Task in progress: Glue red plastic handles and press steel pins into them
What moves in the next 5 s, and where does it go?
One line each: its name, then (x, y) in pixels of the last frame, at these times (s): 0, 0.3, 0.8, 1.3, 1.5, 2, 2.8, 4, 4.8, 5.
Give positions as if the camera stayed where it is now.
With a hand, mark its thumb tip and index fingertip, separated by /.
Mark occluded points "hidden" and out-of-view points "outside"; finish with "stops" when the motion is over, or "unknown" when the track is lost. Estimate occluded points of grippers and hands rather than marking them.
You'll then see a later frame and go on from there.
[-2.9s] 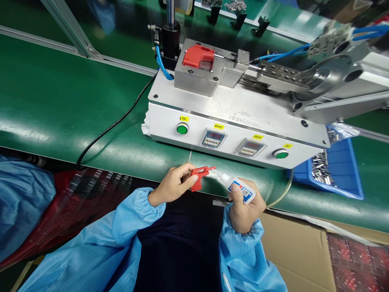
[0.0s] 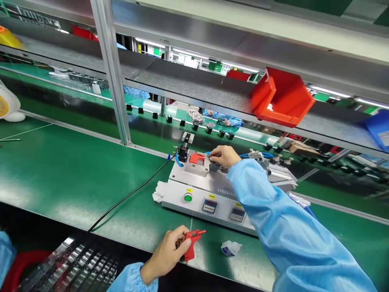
red plastic handle with steel pin: (196, 157) (196, 157) (195, 158) (220, 138) (230, 147) (240, 159) (213, 182) stops
red plastic handle: (191, 243) (191, 243) (191, 243) (191, 243) (190, 245) (190, 245) (187, 239) (194, 156) stops
left hand: (189, 238)/(188, 243) (189, 239)/(188, 244) (189, 238)/(188, 243) (190, 238)/(188, 244) (189, 238)/(189, 245) (189, 238)/(188, 246) (188, 235)/(186, 241) (177, 228)/(176, 236) stops
right hand: (210, 157)/(209, 158) (211, 158)/(206, 155) (203, 156)/(198, 156) (209, 142)/(209, 147) (226, 151)/(221, 154) (238, 165)/(223, 165) (217, 185)/(217, 184) (201, 155)/(198, 153) (205, 156)/(194, 155) (215, 154)/(205, 153)

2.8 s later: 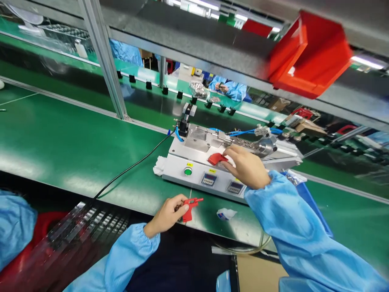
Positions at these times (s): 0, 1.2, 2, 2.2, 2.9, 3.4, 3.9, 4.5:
red plastic handle with steel pin: (217, 159) (217, 160) (217, 160) (217, 160) (217, 160) (217, 160) (222, 163) (220, 195)
red plastic handle: (189, 208) (198, 132) stops
left hand: (190, 205)/(188, 209) (180, 198)/(179, 205) (179, 199)/(178, 206) (178, 198)/(177, 206) (185, 173)/(186, 172) (189, 174)/(188, 172) (218, 163)/(223, 164) (222, 190)/(221, 182)
right hand: (221, 162)/(220, 161) (205, 130)/(203, 129) (210, 131)/(198, 131) (221, 128)/(210, 128) (260, 193)/(258, 193) (257, 198)/(257, 192) (253, 203)/(255, 194) (250, 201)/(255, 194)

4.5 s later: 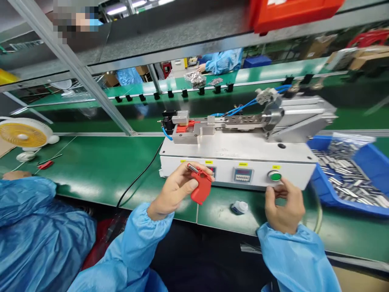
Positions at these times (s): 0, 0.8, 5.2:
red plastic handle with steel pin: (201, 185) (177, 187) hidden
left hand: (198, 178)/(203, 170) (176, 175)/(185, 174) (213, 254)/(220, 242)
right hand: (269, 185)/(275, 175) (261, 184)/(272, 172) (262, 274)/(243, 242)

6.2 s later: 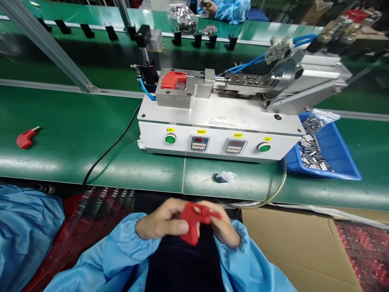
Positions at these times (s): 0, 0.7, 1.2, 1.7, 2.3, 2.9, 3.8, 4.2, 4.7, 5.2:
white glue bottle with blue label: (224, 177) (224, 187) (215, 190) (231, 190) (228, 191) (229, 191) (227, 190) (237, 181) stops
red plastic handle: (194, 221) (187, 183) (186, 182) (187, 182) (188, 183) stops
left hand: (191, 223)/(199, 227) (190, 178)/(189, 183) (189, 179)/(188, 182) (190, 180)/(189, 182) (189, 182)/(190, 182) (189, 182)/(189, 183) (189, 182)/(189, 182) stops
right hand: (204, 206)/(194, 206) (217, 187)/(217, 183) (206, 190)/(207, 186) (223, 187)/(222, 184) (219, 185)/(219, 185) (219, 184)/(219, 185) (218, 185)/(218, 186) (231, 183)/(232, 177) (238, 193)/(248, 175) (301, 148)/(310, 155)

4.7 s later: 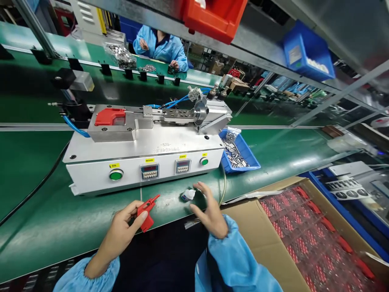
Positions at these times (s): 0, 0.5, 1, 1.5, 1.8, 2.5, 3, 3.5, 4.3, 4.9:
red plastic handle: (109, 116) (109, 116) (109, 116) (109, 116) (109, 116) (91, 65) (155, 137) (162, 138) stops
red plastic handle: (146, 214) (145, 213) (147, 210) (148, 204) (148, 203) (143, 200) (142, 199) (101, 134) (112, 108) (110, 112)
steel pin: hidden hidden (237, 144) (137, 95) (131, 100) hidden hidden hidden hidden hidden
left hand: (146, 208)/(147, 212) (147, 208)/(148, 209) (148, 204)/(149, 209) (148, 200)/(147, 205) (147, 200)/(147, 203) (141, 197)/(146, 191) (144, 197)/(145, 190) (101, 131)/(104, 119) (99, 122)/(108, 122) (112, 167)/(115, 169)
right hand: (192, 202)/(196, 184) (225, 152)/(231, 156) (239, 145)/(233, 146) (142, 93)/(138, 98) (138, 101)/(135, 107) (114, 76)/(112, 78) (168, 133)/(166, 133) (201, 178)/(199, 180) (204, 179)/(200, 182) (206, 158)/(207, 156)

